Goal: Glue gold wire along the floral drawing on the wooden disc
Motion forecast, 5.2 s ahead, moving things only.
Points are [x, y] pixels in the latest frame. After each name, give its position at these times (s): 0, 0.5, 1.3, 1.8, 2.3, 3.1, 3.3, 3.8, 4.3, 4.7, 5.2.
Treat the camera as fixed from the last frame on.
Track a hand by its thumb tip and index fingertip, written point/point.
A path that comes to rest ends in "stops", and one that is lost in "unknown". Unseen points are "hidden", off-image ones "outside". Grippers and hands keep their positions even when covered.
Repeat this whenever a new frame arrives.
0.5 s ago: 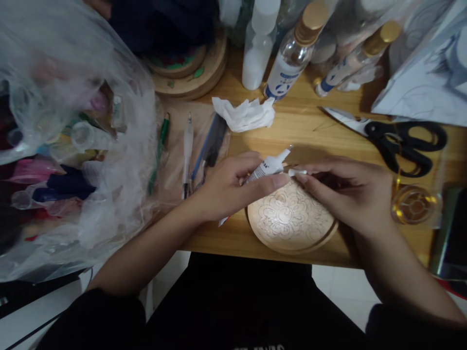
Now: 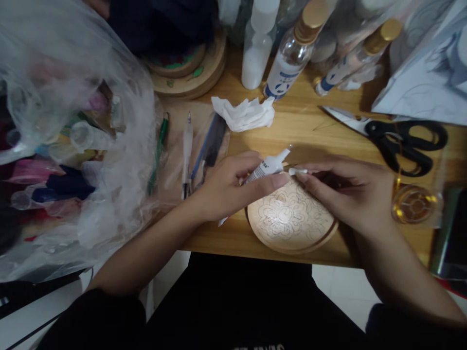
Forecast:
small white glue cap: [298, 172] [296, 173] [297, 172] [314, 169] [300, 176] [297, 176] [297, 175] [296, 178] [296, 182] [297, 178] [298, 176]
right hand: [296, 178]/[294, 169] [297, 178]/[294, 169] [299, 179]/[294, 169] [310, 176]/[314, 164] [300, 182]/[301, 175] [299, 181]/[295, 177] [297, 181]/[294, 175] [298, 185]/[295, 181] [299, 187]/[296, 185] [298, 182]/[294, 178] [298, 180]/[294, 174]

